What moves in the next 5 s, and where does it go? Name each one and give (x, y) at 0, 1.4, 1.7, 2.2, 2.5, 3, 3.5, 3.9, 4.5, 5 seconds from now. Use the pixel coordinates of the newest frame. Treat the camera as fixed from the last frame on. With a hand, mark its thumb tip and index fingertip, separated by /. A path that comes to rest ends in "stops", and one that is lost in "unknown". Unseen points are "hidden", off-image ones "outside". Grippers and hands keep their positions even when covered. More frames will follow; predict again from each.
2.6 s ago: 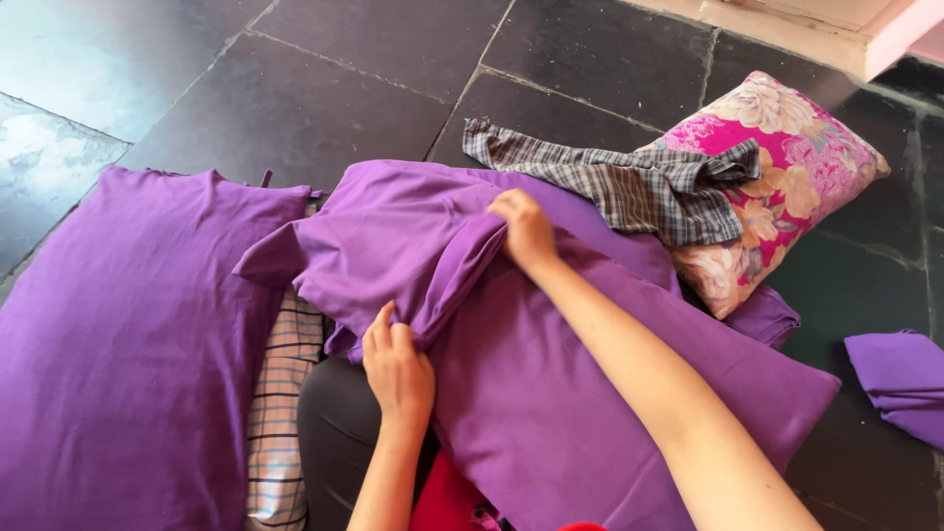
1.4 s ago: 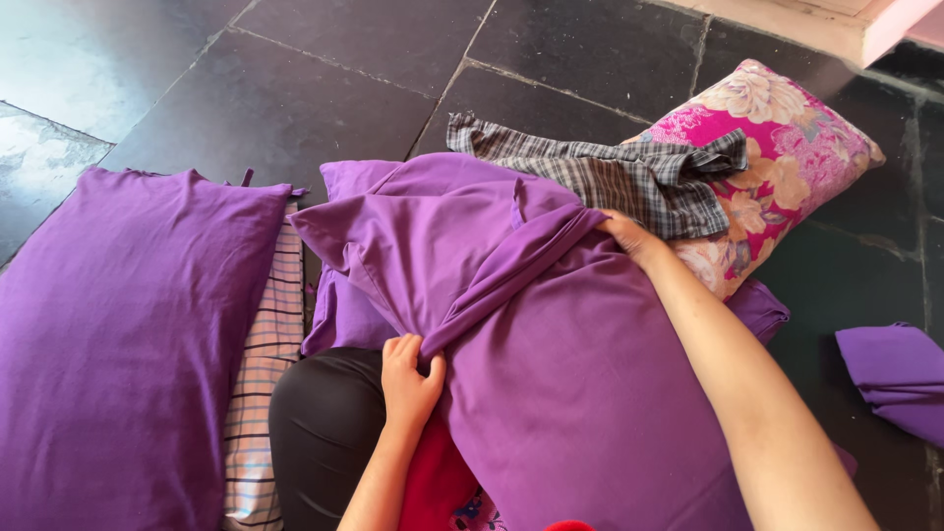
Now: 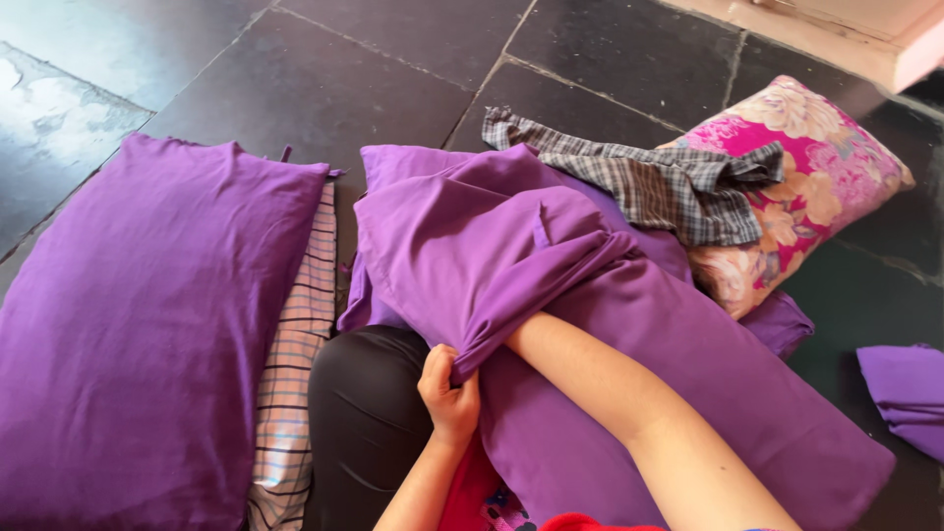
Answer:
purple pillowcase with ties: (479, 263) (439, 269) (440, 281) (437, 265) (439, 260) (501, 218) (606, 104) (597, 159) (503, 153) (495, 220)
purple pillow: (656, 398) (638, 363) (640, 363) (627, 401) (628, 396) (631, 388) (702, 364) (664, 367) (565, 381) (573, 433)
left hand: (468, 358)/(460, 365) (514, 419)/(503, 427) (494, 420)/(477, 422) (504, 334)/(499, 297) (539, 340)/(557, 314) (600, 304)/(593, 262) (609, 216)/(617, 180) (575, 270)/(578, 261) (456, 238)/(466, 198) (510, 365)/(520, 333)
right hand: (421, 292)/(425, 289) (395, 245)/(395, 235) (409, 299)/(407, 286) (571, 260)/(566, 247) (548, 238)/(540, 219) (639, 186)/(622, 192) (689, 128)/(687, 127) (646, 211)/(656, 169) (499, 220)/(527, 182) (568, 365)/(567, 332)

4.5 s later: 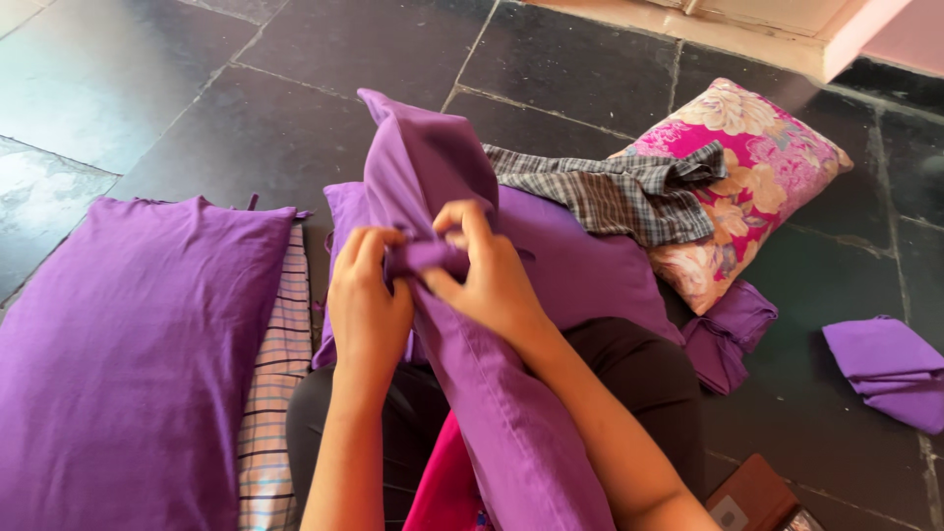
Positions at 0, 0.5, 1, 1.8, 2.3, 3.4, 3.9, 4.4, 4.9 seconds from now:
purple pillowcase with ties: (425, 192) (424, 256) (433, 277) (427, 279) (432, 285) (382, 270) (453, 258) (453, 293) (467, 284)
purple pillow: (509, 406) (518, 458) (544, 475) (518, 475) (519, 472) (458, 438) (497, 425) (516, 443) (512, 436)
left hand: (392, 277)/(395, 238) (450, 398)/(453, 365) (486, 460)/(483, 423) (451, 442)/(445, 405) (442, 410)/(437, 398) (386, 431)/(333, 368) (422, 365)/(404, 321) (500, 400)/(499, 374) (396, 404)/(395, 379)
right hand: (429, 256)/(449, 218) (515, 389)/(507, 356) (513, 362)/(509, 331) (501, 362)/(500, 348) (526, 384)/(510, 358) (525, 307)/(521, 287) (523, 310)/(517, 293) (556, 329)/(548, 311) (577, 322)/(576, 303)

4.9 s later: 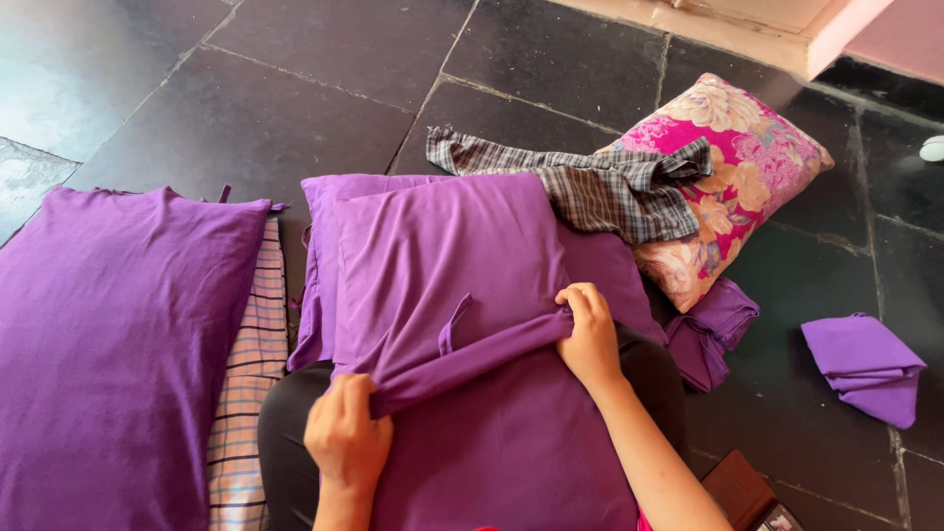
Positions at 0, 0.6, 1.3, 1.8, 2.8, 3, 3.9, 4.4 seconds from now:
purple pillowcase with ties: (450, 280) (459, 293) (464, 282) (482, 164) (419, 239) (420, 235) (433, 226) (450, 214)
purple pillow: (494, 435) (471, 456) (492, 441) (495, 418) (487, 476) (514, 481) (538, 441) (546, 437)
left hand: (376, 403)/(374, 378) (317, 410)/(315, 405) (364, 407)/(352, 391) (446, 328)/(420, 285) (425, 395)/(415, 366) (460, 412)/(449, 391) (365, 21)/(341, 21) (267, 47)/(293, 60)
right hand: (561, 319)/(561, 300) (540, 388)/(534, 373) (564, 274)/(563, 268) (440, 325)/(423, 311) (473, 409)/(471, 406) (494, 418)/(497, 364) (522, 320)/(454, 255) (558, 344)/(522, 250)

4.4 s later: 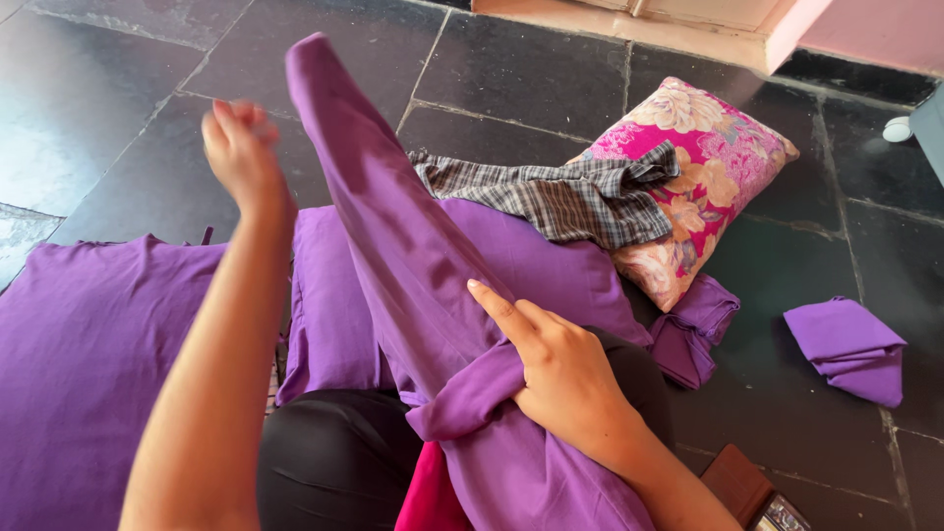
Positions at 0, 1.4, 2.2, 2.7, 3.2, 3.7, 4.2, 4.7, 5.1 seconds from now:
purple pillowcase with ties: (406, 251) (385, 262) (387, 264) (384, 277) (406, 309) (432, 311) (390, 314) (326, 361) (438, 276)
purple pillow: (516, 465) (498, 483) (469, 483) (473, 481) (490, 527) outside (501, 522) (418, 500) (493, 454)
left hand: (221, 100)/(249, 109) (328, 180)/(324, 169) (329, 201)/(328, 212) (325, 293)/(330, 306) (447, 489)/(450, 452) (501, 501)/(489, 474) (409, 505)/(406, 470) (289, 500)/(234, 426) (417, 421)/(401, 380)
right hand: (525, 368)/(477, 280) (487, 406)/(444, 316) (461, 421)/(430, 333) (477, 405)/(472, 358) (511, 481)/(496, 452) (548, 460)/(558, 428) (512, 420)/(508, 387) (473, 328)/(473, 327) (502, 348)/(481, 333)

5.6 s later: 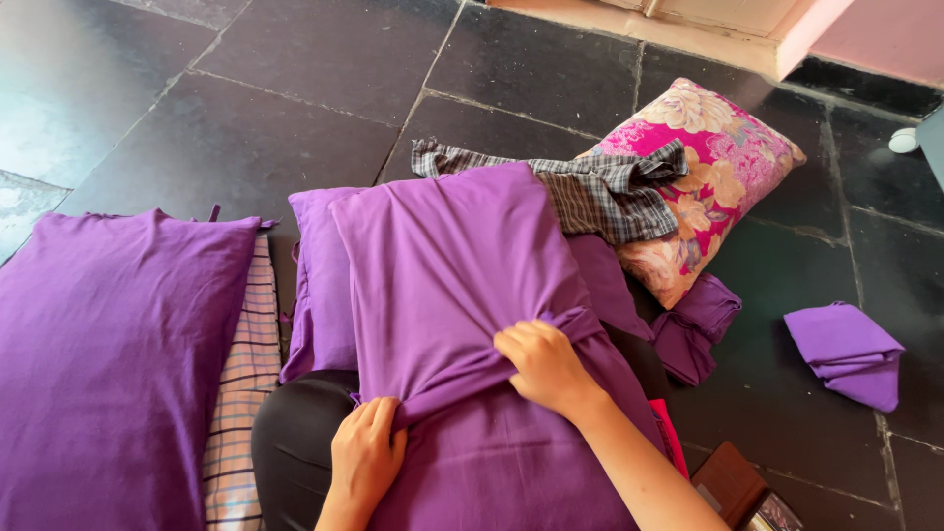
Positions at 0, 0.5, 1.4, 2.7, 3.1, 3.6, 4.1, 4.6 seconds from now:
purple pillowcase with ties: (457, 280) (461, 274) (471, 354) (460, 308) (461, 311) (461, 316) (453, 323) (470, 330)
purple pillow: (501, 442) (496, 438) (533, 486) (537, 461) (529, 450) (520, 457) (515, 471) (530, 500)
left hand: (401, 424)/(397, 402) (368, 378)/(369, 359) (393, 495)/(382, 483) (314, 206)/(317, 209) (370, 202)/(356, 176) (445, 277)/(420, 231) (392, 300)/(378, 261) (431, 486)/(433, 457)
right hand: (519, 365)/(508, 351) (548, 350)/(528, 333) (627, 408)/(635, 396) (571, 167)/(568, 173) (491, 188)/(504, 167) (458, 239)/(456, 211) (492, 289)/(492, 247) (534, 437)/(508, 395)

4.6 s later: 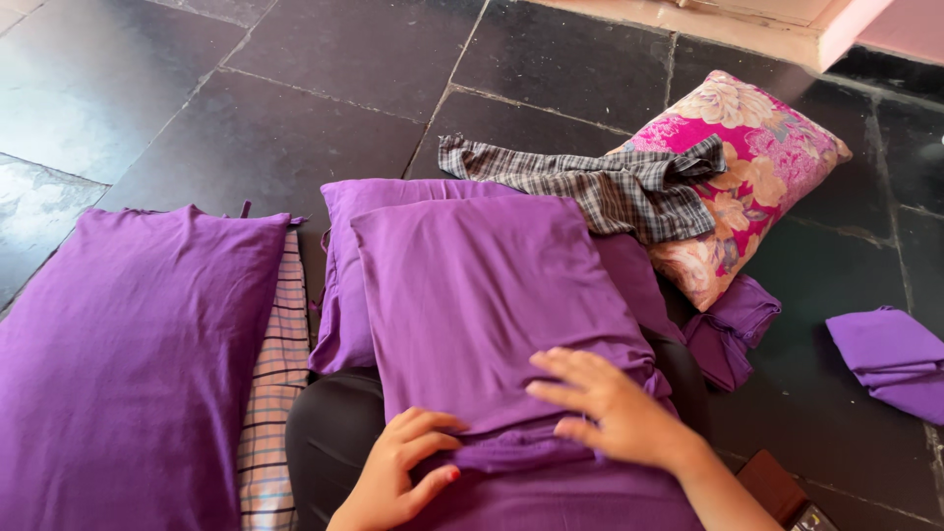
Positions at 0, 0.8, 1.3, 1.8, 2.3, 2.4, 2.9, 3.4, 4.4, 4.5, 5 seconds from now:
purple pillowcase with ties: (494, 324) (493, 311) (490, 216) (454, 219) (461, 228) (460, 234) (464, 254) (464, 246) (456, 228) (454, 220) (456, 219)
purple pillow: (553, 494) (544, 462) (520, 395) (511, 352) (503, 373) (497, 376) (461, 411) (452, 393) (474, 337) (476, 324) (480, 329)
left hand: (455, 478)/(457, 449) (409, 455)/(406, 440) (363, 338)/(355, 334) (489, 308)/(483, 293) (454, 319)/(453, 303) (428, 323)/(433, 306) (388, 353)/(377, 338) (392, 343)/(369, 333) (410, 292)/(382, 300) (416, 286)/(393, 291) (405, 287)/(392, 293)
right hand: (557, 432)/(531, 390) (632, 373)/(637, 338) (643, 294)/(652, 259) (574, 275)/(576, 262) (580, 310)/(584, 296) (577, 313)/(578, 301) (539, 391)/(544, 383) (475, 368)/(505, 311) (515, 326)/(527, 274) (524, 305)/(537, 259) (524, 327)/(543, 283)

